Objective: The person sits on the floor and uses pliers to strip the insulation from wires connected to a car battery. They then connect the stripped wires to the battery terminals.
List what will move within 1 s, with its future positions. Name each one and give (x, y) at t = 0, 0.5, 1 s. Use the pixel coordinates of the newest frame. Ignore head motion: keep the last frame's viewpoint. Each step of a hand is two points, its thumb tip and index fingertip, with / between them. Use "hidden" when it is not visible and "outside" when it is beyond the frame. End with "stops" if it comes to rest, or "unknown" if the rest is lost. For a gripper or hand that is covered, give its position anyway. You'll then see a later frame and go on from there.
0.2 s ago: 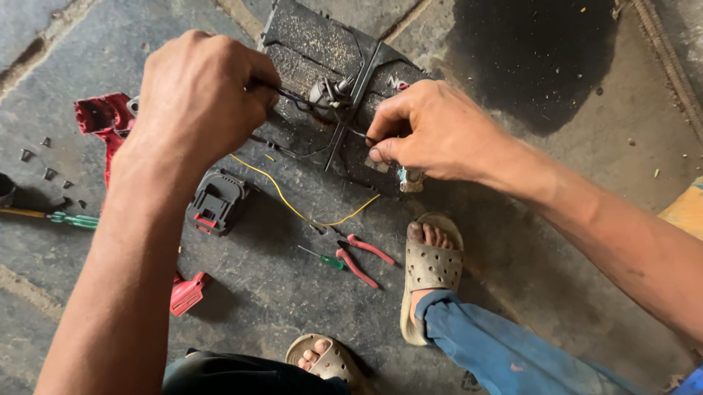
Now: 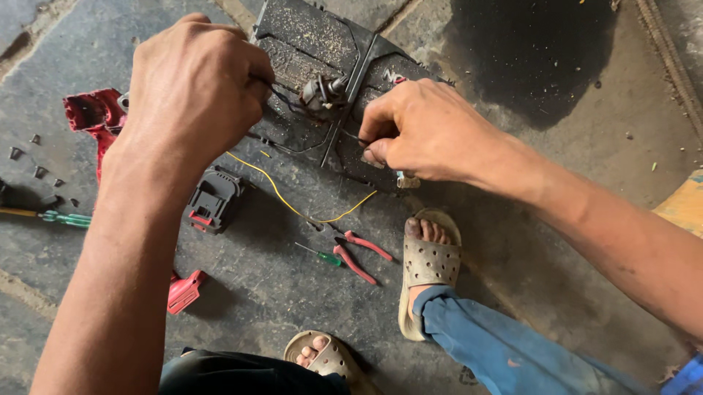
left hand: (252, 91)/(266, 76) (252, 106)/(270, 92) (245, 80)/(247, 68)

